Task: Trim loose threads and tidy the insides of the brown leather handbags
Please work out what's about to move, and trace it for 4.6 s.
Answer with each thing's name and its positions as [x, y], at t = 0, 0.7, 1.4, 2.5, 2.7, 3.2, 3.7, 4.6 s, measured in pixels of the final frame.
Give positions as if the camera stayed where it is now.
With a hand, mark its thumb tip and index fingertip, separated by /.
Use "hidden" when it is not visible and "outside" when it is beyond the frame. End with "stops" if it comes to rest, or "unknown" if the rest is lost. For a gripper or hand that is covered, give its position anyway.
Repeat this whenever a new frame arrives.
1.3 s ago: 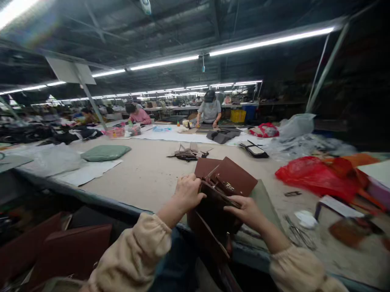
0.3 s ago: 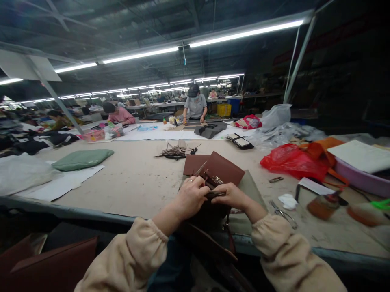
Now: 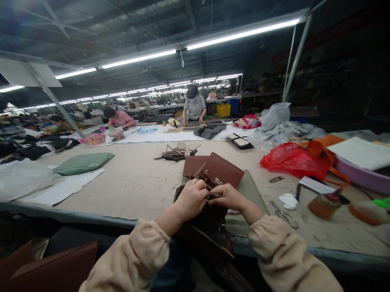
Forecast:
left hand: [208, 198]/[207, 197] [204, 190]/[202, 191] stops
right hand: [209, 204]/[211, 202] [215, 195]/[211, 191] [215, 192]/[213, 192] [206, 193]/[207, 193] [207, 191]/[210, 197] [209, 198]/[208, 182] [216, 192]/[217, 197] [209, 192]/[213, 198]

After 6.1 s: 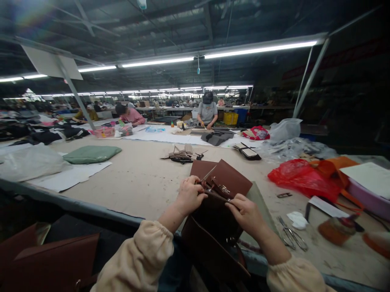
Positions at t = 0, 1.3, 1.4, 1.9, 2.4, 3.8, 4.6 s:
brown leather handbag: [213, 233] [213, 238] [214, 238] [214, 241] [214, 240] [215, 239] [213, 248]
left hand: [206, 196]/[203, 195] [206, 191]/[205, 191] [206, 191]/[205, 191] [206, 190]/[205, 190] [206, 191]/[205, 190] [212, 214]/[194, 184] [203, 198]/[201, 199]
right hand: [228, 203]/[229, 211] [227, 202]/[229, 208] [227, 203]/[229, 209] [226, 203]/[232, 214] [217, 200]/[224, 207] [210, 193]/[213, 196] [213, 202]/[218, 208]

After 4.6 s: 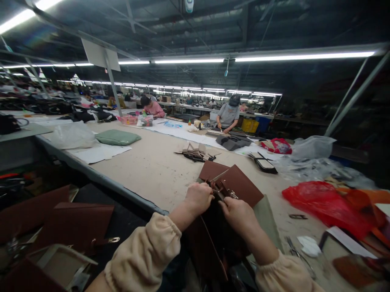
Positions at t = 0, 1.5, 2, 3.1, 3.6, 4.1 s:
right hand: [221, 202]/[226, 209] [214, 193]/[218, 200] [214, 192]/[213, 194] [221, 196]/[222, 201] [219, 196]/[221, 202] [218, 197]/[217, 199]

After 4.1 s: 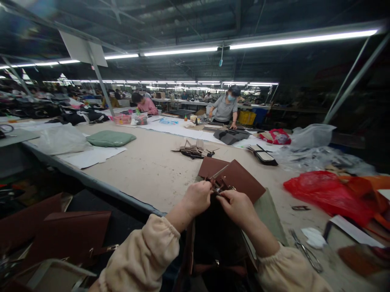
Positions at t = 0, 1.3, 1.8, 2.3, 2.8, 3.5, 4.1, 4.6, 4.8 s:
brown leather handbag: [216, 242] [214, 241] [216, 241] [210, 238] [209, 240] [210, 242] [209, 215] [210, 224] [210, 228]
left hand: [210, 191]/[209, 192] [211, 190]/[210, 192] [210, 200]/[206, 175] [193, 192]/[191, 195] [193, 191]/[189, 196] [193, 190]/[189, 196] [196, 198]/[194, 202] unknown
right hand: [219, 197]/[218, 199] [218, 191]/[218, 198] [219, 192]/[215, 190] [215, 192]/[213, 192] [208, 194]/[204, 190] [203, 194]/[202, 192] unknown

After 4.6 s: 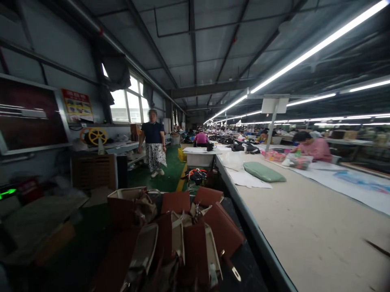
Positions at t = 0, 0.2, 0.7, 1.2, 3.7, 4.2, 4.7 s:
brown leather handbag: [201, 255] [201, 255] [201, 255] [201, 255] hidden hidden outside

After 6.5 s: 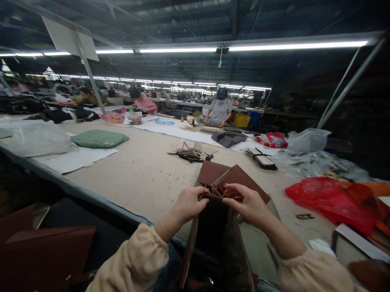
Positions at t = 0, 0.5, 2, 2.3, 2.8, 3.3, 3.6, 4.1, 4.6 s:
brown leather handbag: [214, 247] [216, 249] [216, 251] [216, 252] [220, 252] [220, 252] [220, 253] [220, 247] [216, 249]
left hand: [207, 200]/[211, 194] [211, 198]/[214, 198] [216, 205]/[214, 197] [214, 197]/[212, 199] [215, 197]/[211, 200] [215, 196]/[211, 200] [215, 196]/[211, 200] [217, 196]/[216, 199] [218, 193]/[216, 196]
right hand: [225, 198]/[225, 190] [220, 203]/[216, 196] [221, 197]/[223, 199] [221, 196]/[222, 199] [222, 202]/[220, 199] [222, 192]/[226, 203] [223, 200]/[226, 202] [222, 198]/[225, 202] [230, 189]/[229, 203]

